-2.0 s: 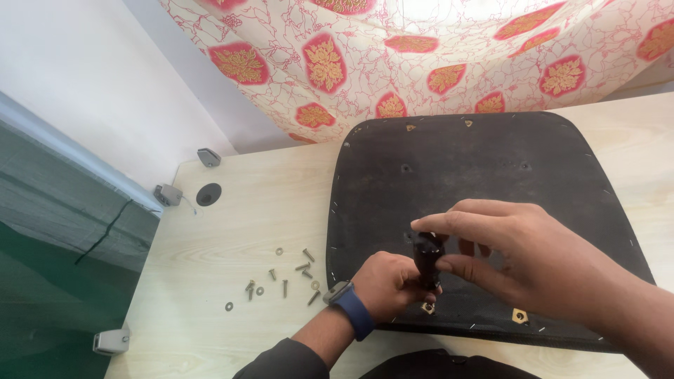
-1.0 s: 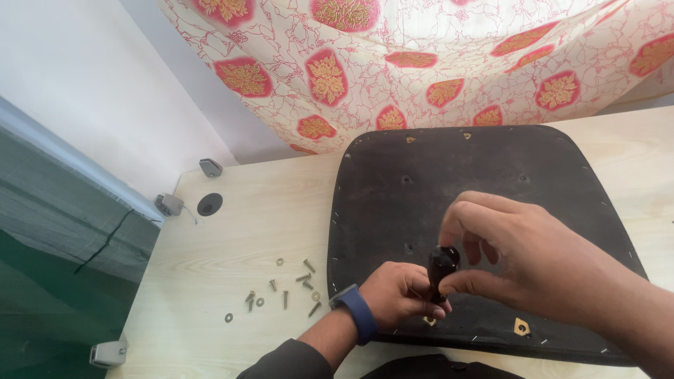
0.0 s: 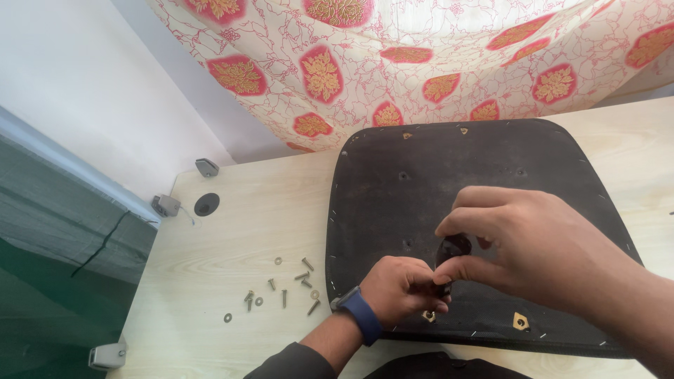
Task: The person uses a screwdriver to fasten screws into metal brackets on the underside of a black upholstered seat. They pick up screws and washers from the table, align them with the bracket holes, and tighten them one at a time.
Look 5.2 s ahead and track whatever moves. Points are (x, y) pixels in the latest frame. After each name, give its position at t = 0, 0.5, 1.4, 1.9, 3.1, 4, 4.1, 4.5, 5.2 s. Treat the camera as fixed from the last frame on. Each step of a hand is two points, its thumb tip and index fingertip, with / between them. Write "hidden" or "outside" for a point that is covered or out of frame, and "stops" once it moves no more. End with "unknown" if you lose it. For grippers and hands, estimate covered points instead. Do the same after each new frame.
black-handled screwdriver: (449, 263) (444, 267) (438, 268) (436, 269) (449, 268) (439, 271) stops
left hand: (446, 307)/(446, 297) (445, 305)/(442, 297) (437, 305)/(439, 298) (438, 306)/(440, 297) (437, 309)/(436, 299) (443, 319)/(445, 285) (449, 313)/(447, 272) (446, 299)/(446, 267) (449, 294)/(454, 251)
right hand: (447, 277)/(447, 235) (445, 262)/(424, 233) (441, 275)/(419, 235) (458, 257)/(429, 232) (457, 282)/(443, 247) (451, 269)/(429, 240) (451, 276)/(435, 242) (448, 268)/(432, 250) (448, 265)/(436, 246)

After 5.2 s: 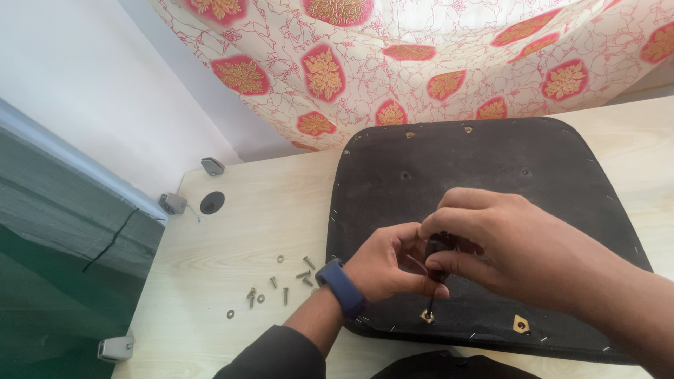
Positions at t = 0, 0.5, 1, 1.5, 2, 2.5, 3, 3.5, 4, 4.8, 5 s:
left hand: (444, 293)/(450, 250) (441, 291)/(448, 244) (439, 298)/(448, 250) (436, 294)/(446, 257) (439, 302)/(445, 262) (439, 291)/(450, 264) (442, 297)/(441, 257) stops
right hand: (442, 264)/(431, 245) (437, 263)/(427, 233) (428, 275)/(413, 237) (444, 271)/(416, 246) (438, 261)/(419, 246) (441, 260)/(412, 241) (440, 273)/(422, 240) (438, 274)/(416, 244) (436, 270)/(418, 253) (429, 267)/(416, 239) (437, 263)/(428, 243)

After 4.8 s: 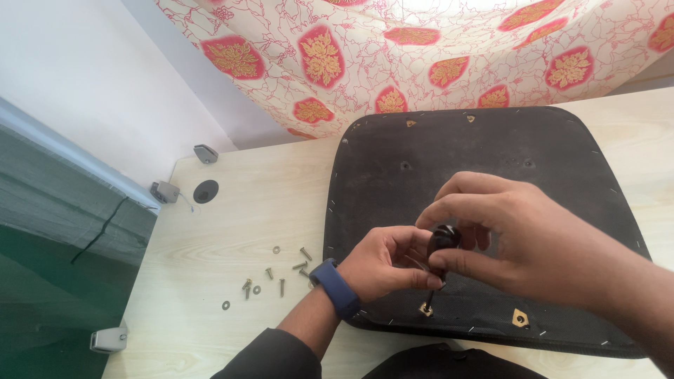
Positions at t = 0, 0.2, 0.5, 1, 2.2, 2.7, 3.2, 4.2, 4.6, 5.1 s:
left hand: (437, 284)/(445, 250) (439, 287)/(444, 252) (438, 282)/(444, 250) (437, 298)/(447, 245) (436, 290)/(441, 223) (433, 291)/(439, 237) (439, 293)/(444, 246) (439, 291)/(446, 257) (436, 295)/(444, 261) (440, 291)/(440, 260)
right hand: (434, 261)/(421, 232) (442, 257)/(433, 236) (441, 261)/(416, 238) (443, 268)/(423, 239) (437, 274)/(414, 240) (439, 275)/(429, 240) (443, 274)/(435, 241) (434, 269)/(444, 235) (445, 272)/(445, 234) (441, 271)/(429, 228)

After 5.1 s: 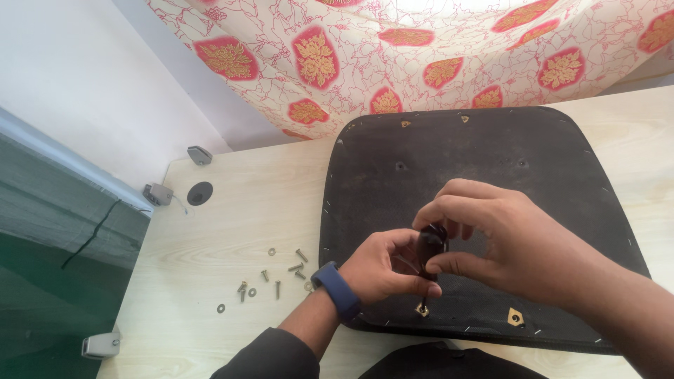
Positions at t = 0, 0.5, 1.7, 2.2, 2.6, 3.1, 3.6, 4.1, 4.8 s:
right hand: (435, 269)/(423, 227) (432, 271)/(410, 235) (441, 282)/(420, 242) (440, 276)/(423, 239) (444, 268)/(421, 237) (444, 276)/(427, 241) (435, 276)/(418, 244) (440, 287)/(405, 241) (449, 275)/(432, 241)

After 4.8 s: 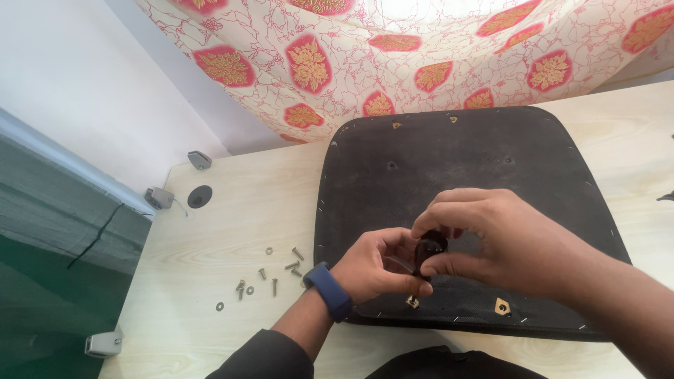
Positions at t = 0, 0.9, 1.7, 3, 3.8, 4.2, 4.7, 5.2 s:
left hand: (424, 291)/(428, 253) (426, 290)/(432, 246) (425, 282)/(431, 251) (428, 283)/(431, 244) (428, 285)/(431, 250) (428, 296)/(430, 267) (422, 279)/(430, 226) (422, 272)/(431, 231)
right hand: (437, 272)/(420, 239) (428, 266)/(412, 238) (425, 267)/(398, 247) (429, 253)/(407, 232) (428, 269)/(410, 235) (425, 279)/(416, 244) (422, 285)/(407, 244) (427, 257)/(409, 234)

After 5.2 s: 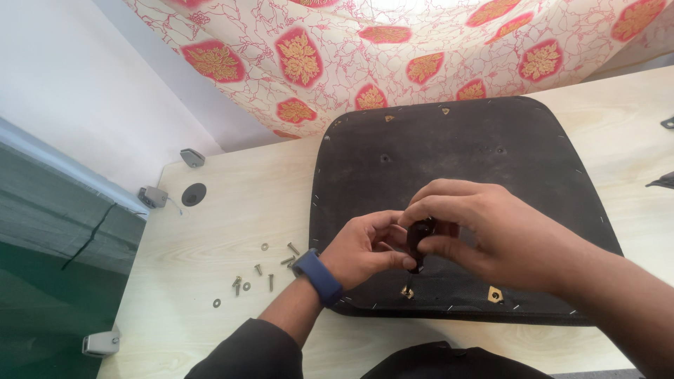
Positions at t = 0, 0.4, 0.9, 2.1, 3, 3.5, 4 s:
left hand: (415, 264)/(424, 223) (420, 269)/(427, 227) (416, 264)/(422, 226) (419, 269)/(425, 231) (425, 272)/(430, 235) (424, 269)/(432, 224) (422, 274)/(426, 241)
right hand: (418, 248)/(401, 225) (416, 253)/(405, 223) (411, 253)/(396, 224) (411, 252)/(410, 211) (421, 258)/(423, 222) (413, 268)/(402, 229) (408, 265)/(421, 236)

